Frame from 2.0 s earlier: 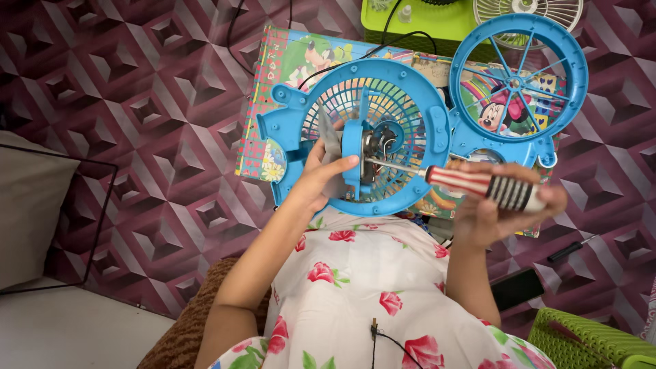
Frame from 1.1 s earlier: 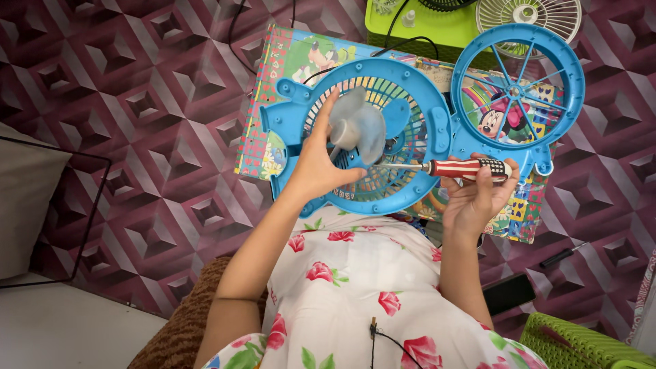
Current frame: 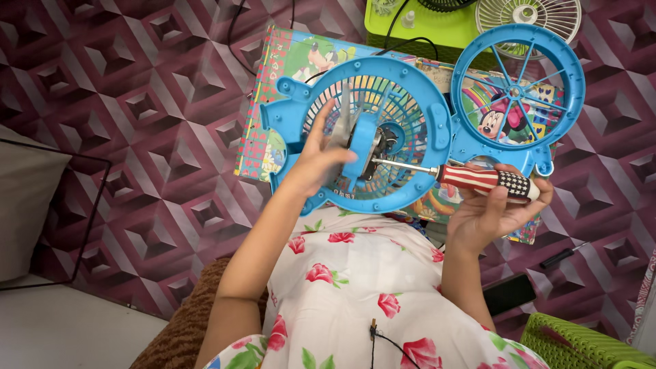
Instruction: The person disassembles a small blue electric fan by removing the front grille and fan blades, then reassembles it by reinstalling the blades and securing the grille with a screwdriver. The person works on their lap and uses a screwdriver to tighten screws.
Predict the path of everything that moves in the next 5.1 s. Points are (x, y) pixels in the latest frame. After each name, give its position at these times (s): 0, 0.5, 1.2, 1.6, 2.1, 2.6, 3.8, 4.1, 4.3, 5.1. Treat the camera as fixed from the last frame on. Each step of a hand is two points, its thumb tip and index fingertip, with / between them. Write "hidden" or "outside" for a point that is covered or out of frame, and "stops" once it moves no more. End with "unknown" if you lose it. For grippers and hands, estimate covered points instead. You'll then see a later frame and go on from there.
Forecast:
stars-and-stripes screwdriver: (464, 177) (468, 173) (458, 169) (458, 169) (458, 168) (454, 171) (474, 173) (516, 208) (507, 248) (526, 187)
translucent fan blades with blue motor unit: (356, 144) (362, 143) (359, 146) (360, 139) (362, 132) (357, 140) (352, 161) (359, 165) (363, 167) (380, 175)
left hand: (353, 158)/(334, 100) (360, 169)/(345, 111) (340, 143)/(337, 108) (345, 153)/(309, 111) (361, 157)/(308, 121) (359, 169)/(336, 124) (355, 195)/(352, 151) (365, 194)/(336, 117) (372, 195)/(329, 120) (360, 181)/(378, 141)
right hand: (504, 185)/(538, 179) (506, 184)/(538, 178) (494, 172)/(509, 163) (492, 171)/(506, 163) (492, 172)/(495, 164) (487, 172)/(493, 163) (521, 172)/(535, 163) (571, 228)/(604, 219) (558, 270)/(601, 281) (560, 189)/(613, 187)

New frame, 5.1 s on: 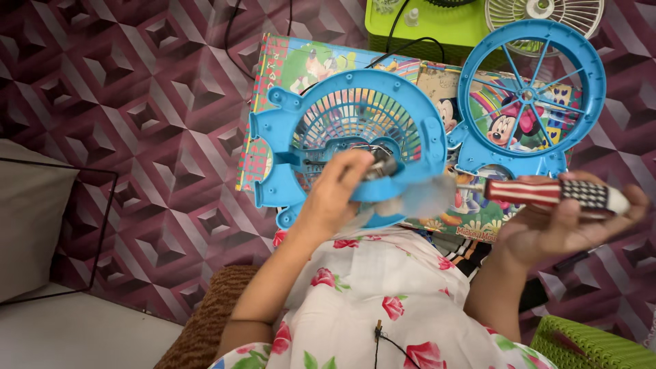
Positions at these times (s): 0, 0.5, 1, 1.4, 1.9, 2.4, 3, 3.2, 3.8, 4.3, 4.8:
stars-and-stripes screwdriver: (533, 193) (511, 178) (476, 192) (460, 197) (435, 193) (423, 168) (447, 152) (460, 140) (510, 129) (489, 158) (457, 169)
translucent fan blades with blue motor unit: (377, 187) (371, 198) (370, 210) (371, 215) (370, 218) (369, 215) (373, 214) (369, 207) (357, 152) (355, 148) (346, 157)
blue fan rear housing with mesh grille: (361, 147) (366, 152) (371, 163) (371, 167) (368, 168) (363, 165) (377, 159) (366, 148) stops
left hand: (358, 192)/(372, 155) (365, 208)/(393, 209) (371, 225)/(394, 236) (373, 230)/(393, 243) (371, 231)/(392, 245) (366, 233)/(391, 239) (368, 229)/(392, 230) (360, 222)/(380, 215) (351, 170)/(340, 125) (339, 156)/(358, 149) (334, 151)/(366, 146)
right hand: (569, 197)/(628, 193) (564, 191)/(608, 181) (486, 198)/(550, 186) (455, 204)/(520, 190) (440, 205)/(484, 167) (422, 176)/(448, 137) (459, 154)/(492, 110) (473, 136)/(520, 101) (556, 116)/(594, 99) (544, 155)/(568, 142) (502, 173)/(529, 161)

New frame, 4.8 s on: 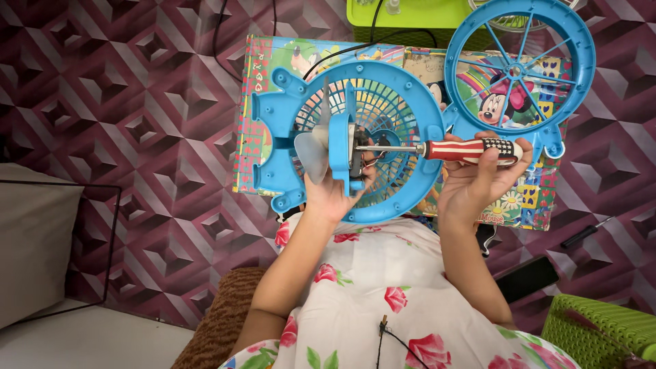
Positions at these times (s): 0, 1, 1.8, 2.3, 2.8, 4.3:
stars-and-stripes screwdriver: (451, 151) (452, 150) (449, 149) (458, 150) (464, 148) (467, 168)
translucent fan blades with blue motor unit: (338, 149) (342, 146) (339, 132) (346, 145) (345, 144) (368, 137)
blue fan rear housing with mesh grille: (361, 140) (361, 140) (350, 153) (348, 159) stops
left hand: (325, 143)/(357, 136) (330, 150)/(359, 138) (358, 172)/(343, 132) (372, 194)/(360, 150) (371, 200)/(345, 140) (372, 190)/(354, 151)
right hand: (495, 151)/(523, 136) (494, 152)/(523, 139) (482, 160)/(507, 144) (494, 158)/(511, 140) (518, 140)/(516, 124) (484, 175)/(546, 156)

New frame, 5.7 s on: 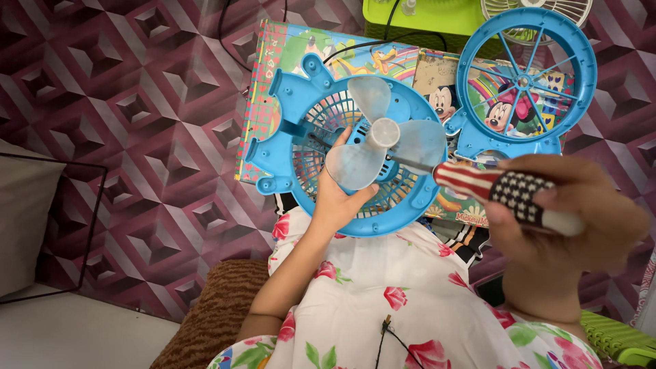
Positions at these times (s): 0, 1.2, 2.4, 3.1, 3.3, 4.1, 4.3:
stars-and-stripes screwdriver: (490, 188) (501, 146) (473, 134) (491, 135) (489, 135) (474, 144) (480, 128)
right hand: (488, 201)/(559, 193) (500, 153)/(562, 128) (452, 162)/(526, 104) (479, 148)/(551, 99) (476, 147)/(545, 93) (473, 161)/(549, 85) (445, 147)/(550, 65)

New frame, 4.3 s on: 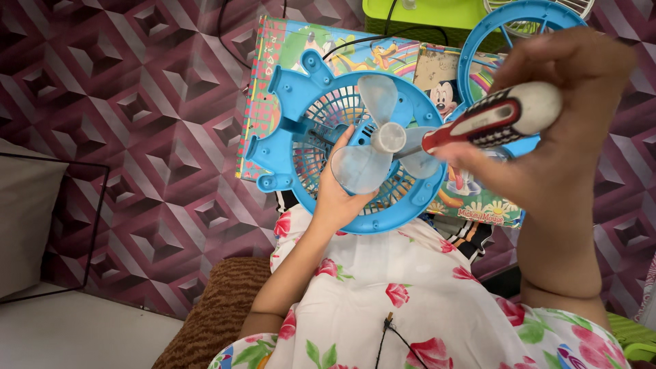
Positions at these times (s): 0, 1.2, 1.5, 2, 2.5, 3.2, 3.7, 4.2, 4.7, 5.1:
stars-and-stripes screwdriver: (479, 124) (490, 134) (597, 152) (515, 177) (460, 194) (460, 194) (460, 194) (460, 194) (460, 194) hidden
translucent fan blades with blue motor unit: (386, 139) (382, 137) (367, 135) (349, 136) (350, 133) (377, 125) (394, 119) (397, 145) (385, 145) (378, 160)
blue fan rear housing with mesh grille: (364, 153) (364, 153) (364, 153) (364, 153) (364, 153) (364, 153) (364, 153) (364, 153) (360, 135) (358, 138)
left hand: (376, 190)/(350, 129) (374, 188)/(351, 130) (353, 169)/(357, 147) (332, 148)/(355, 146) (329, 149)/(363, 149) (395, 160)/(385, 128) (423, 201)/(387, 144) (385, 178)/(376, 138) (381, 169)/(371, 143) (379, 180)/(369, 159)
right hand: (445, 143)/(551, 57) (488, 148)/(567, 94) (617, 115)/outside (436, 169)/(439, 141) (474, 121)/(474, 103) (389, 149)/(409, 116) (412, 134)/(439, 102) (422, 146)/(434, 93) (410, 130)/(412, 105) (402, 162)/(407, 147)

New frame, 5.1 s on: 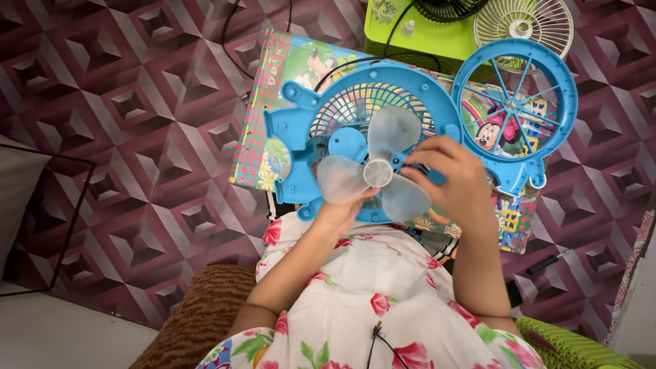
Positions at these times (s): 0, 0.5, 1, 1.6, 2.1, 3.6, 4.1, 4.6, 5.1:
translucent fan blades with blue motor unit: (378, 170) (389, 186) (395, 185) (390, 174) (391, 175) (392, 178) (390, 178) (401, 154) (383, 141)
blue fan rear housing with mesh grille: (373, 144) (376, 138) (381, 141) (385, 135) (387, 138) (391, 136) (385, 123) (380, 131) (375, 135)
left hand: (376, 190)/(368, 170) (371, 181)/(378, 160) (385, 197)/(397, 161) (367, 166)/(395, 149) (368, 171)/(397, 159) (369, 173)/(398, 158) (370, 171)/(398, 153) (382, 162)/(386, 141) (373, 160)/(377, 137)
right hand: (404, 173)/(409, 158) (413, 191)/(407, 162) (420, 194)/(416, 162) (413, 178)/(417, 171) (411, 179)/(413, 176) (409, 177)/(415, 180) (409, 183)/(415, 172) (424, 158)/(452, 117) (414, 148)/(433, 119)

